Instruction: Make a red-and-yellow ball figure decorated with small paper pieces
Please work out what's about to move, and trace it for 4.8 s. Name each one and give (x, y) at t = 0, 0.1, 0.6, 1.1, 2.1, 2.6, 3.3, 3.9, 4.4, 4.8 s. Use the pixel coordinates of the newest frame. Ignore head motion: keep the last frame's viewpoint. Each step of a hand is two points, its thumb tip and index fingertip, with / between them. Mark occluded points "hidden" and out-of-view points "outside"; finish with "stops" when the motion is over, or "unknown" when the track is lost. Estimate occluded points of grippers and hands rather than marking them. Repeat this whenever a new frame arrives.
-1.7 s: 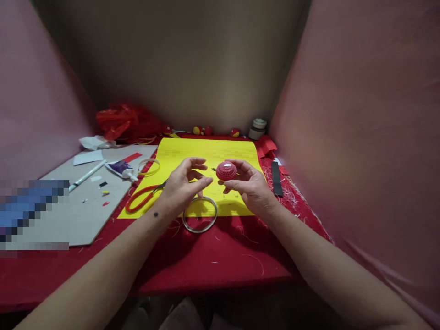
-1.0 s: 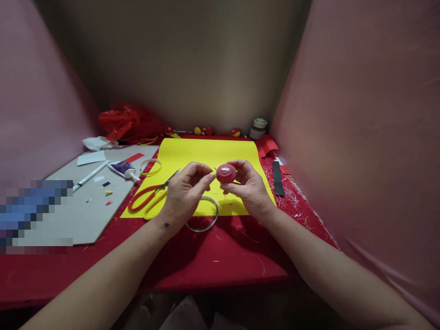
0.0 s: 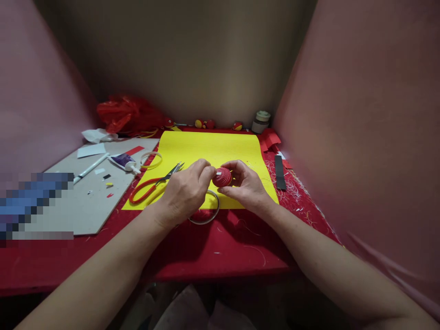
right hand: (217, 190)/(223, 170) (218, 190)/(223, 170) (222, 189)/(224, 174) (223, 185)/(230, 170) (222, 185)/(230, 169) (219, 183)/(232, 163) (231, 170)/(234, 162) (228, 173)/(231, 170) stops

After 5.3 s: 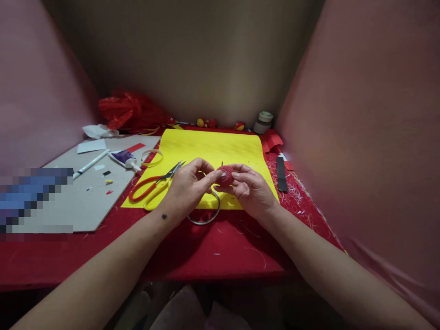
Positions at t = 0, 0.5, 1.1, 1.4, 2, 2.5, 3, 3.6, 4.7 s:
left hand: (224, 172)/(215, 176) (220, 173)/(212, 177) (224, 178)/(218, 182) (225, 178)/(218, 182) (222, 176)/(215, 179) (230, 182)/(219, 173) (224, 175)/(218, 177) stops
right hand: (232, 174)/(233, 169) (231, 176)/(232, 170) (225, 177)/(230, 172) (225, 177)/(227, 174) (224, 179)/(227, 172) (230, 170)/(226, 172) (228, 174)/(231, 169) (223, 181)/(231, 167) (222, 182)/(230, 166)

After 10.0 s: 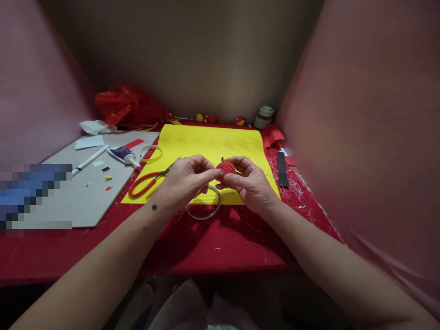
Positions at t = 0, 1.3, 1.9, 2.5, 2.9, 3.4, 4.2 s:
red-and-yellow paper ball figure: (226, 170) (226, 175) (228, 179) stops
right hand: (224, 177)/(230, 164) (227, 171)/(226, 168) (227, 167)/(224, 178) stops

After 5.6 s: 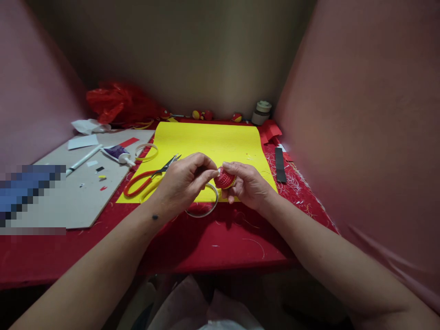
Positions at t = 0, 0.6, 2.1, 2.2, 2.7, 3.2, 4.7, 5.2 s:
red-and-yellow paper ball figure: (224, 178) (223, 176) (223, 172) (223, 170) stops
right hand: (222, 164)/(222, 173) (222, 167)/(224, 168) (221, 169)/(225, 165) (221, 171)/(226, 162) (216, 178)/(226, 160) stops

